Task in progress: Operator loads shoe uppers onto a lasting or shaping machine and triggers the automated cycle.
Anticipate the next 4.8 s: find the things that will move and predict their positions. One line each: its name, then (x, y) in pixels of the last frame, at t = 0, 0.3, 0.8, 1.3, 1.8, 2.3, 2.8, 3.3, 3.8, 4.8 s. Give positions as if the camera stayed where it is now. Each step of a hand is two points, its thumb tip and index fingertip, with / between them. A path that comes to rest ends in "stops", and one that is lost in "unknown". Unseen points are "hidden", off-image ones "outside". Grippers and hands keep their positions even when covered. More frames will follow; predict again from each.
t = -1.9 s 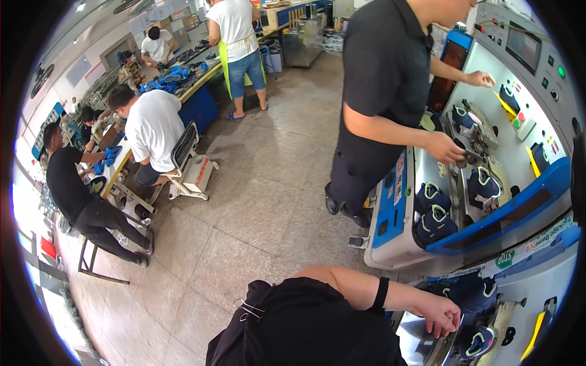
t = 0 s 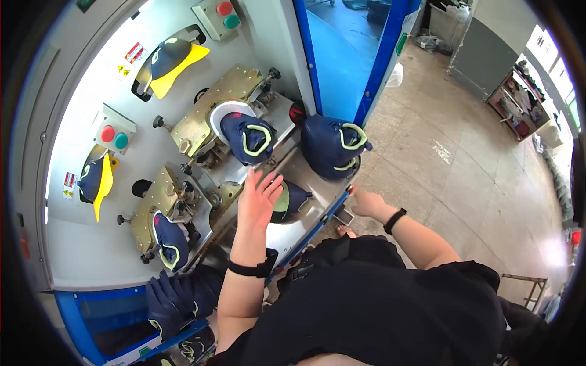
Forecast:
navy shoe upper with lime trim: (247, 137) (247, 137) (254, 135) (309, 173) (340, 133) (332, 175) (335, 180) (328, 138) stops
navy shoe upper with lime trim: (171, 57) (171, 57) (171, 57) (171, 57) (171, 57) (171, 57) (171, 57) (171, 57) (171, 57) (249, 137)
left hand: (249, 172)/(262, 173) (240, 150)/(259, 156) (222, 169)/(253, 161) (278, 170)/(275, 152) (282, 163)/(285, 145) (290, 179)/(283, 159) (307, 190)/(306, 174) (291, 185)/(290, 174) (264, 216)/(264, 207) (258, 161)/(267, 157)
right hand: (355, 208)/(356, 203) (298, 181)/(294, 170) (267, 156)/(274, 147) (345, 211)/(343, 201) (363, 180)/(369, 176) (359, 206)/(357, 206) (360, 210)/(357, 205) (351, 128)/(347, 121) (206, 56)/(202, 43) (270, 164)/(270, 154)

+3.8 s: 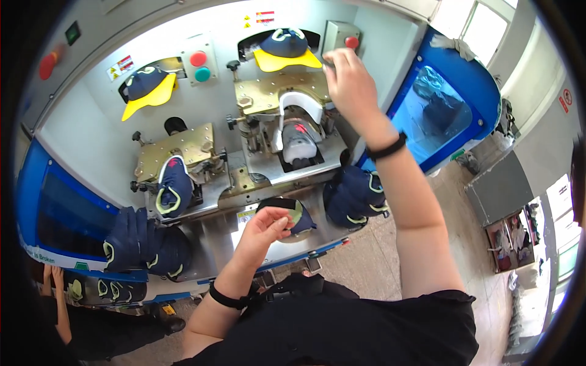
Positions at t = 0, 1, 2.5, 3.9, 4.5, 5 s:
navy shoe upper with lime trim: (284, 43) (303, 151) (297, 142) (303, 146) stops
navy shoe upper with lime trim: (291, 216) (291, 216) (291, 216) (278, 221) (265, 157) (286, 42)
left hand: (285, 220)/(288, 212) (298, 174)/(305, 176) (294, 161)/(302, 168) (245, 227)/(247, 226) (248, 184)/(257, 172) (228, 210)/(237, 203)
right hand: (328, 70)/(331, 59) (310, 182)/(316, 175) (295, 157)/(295, 146) (293, 226)/(291, 219) (295, 193)/(292, 183) (301, 48)/(304, 35)

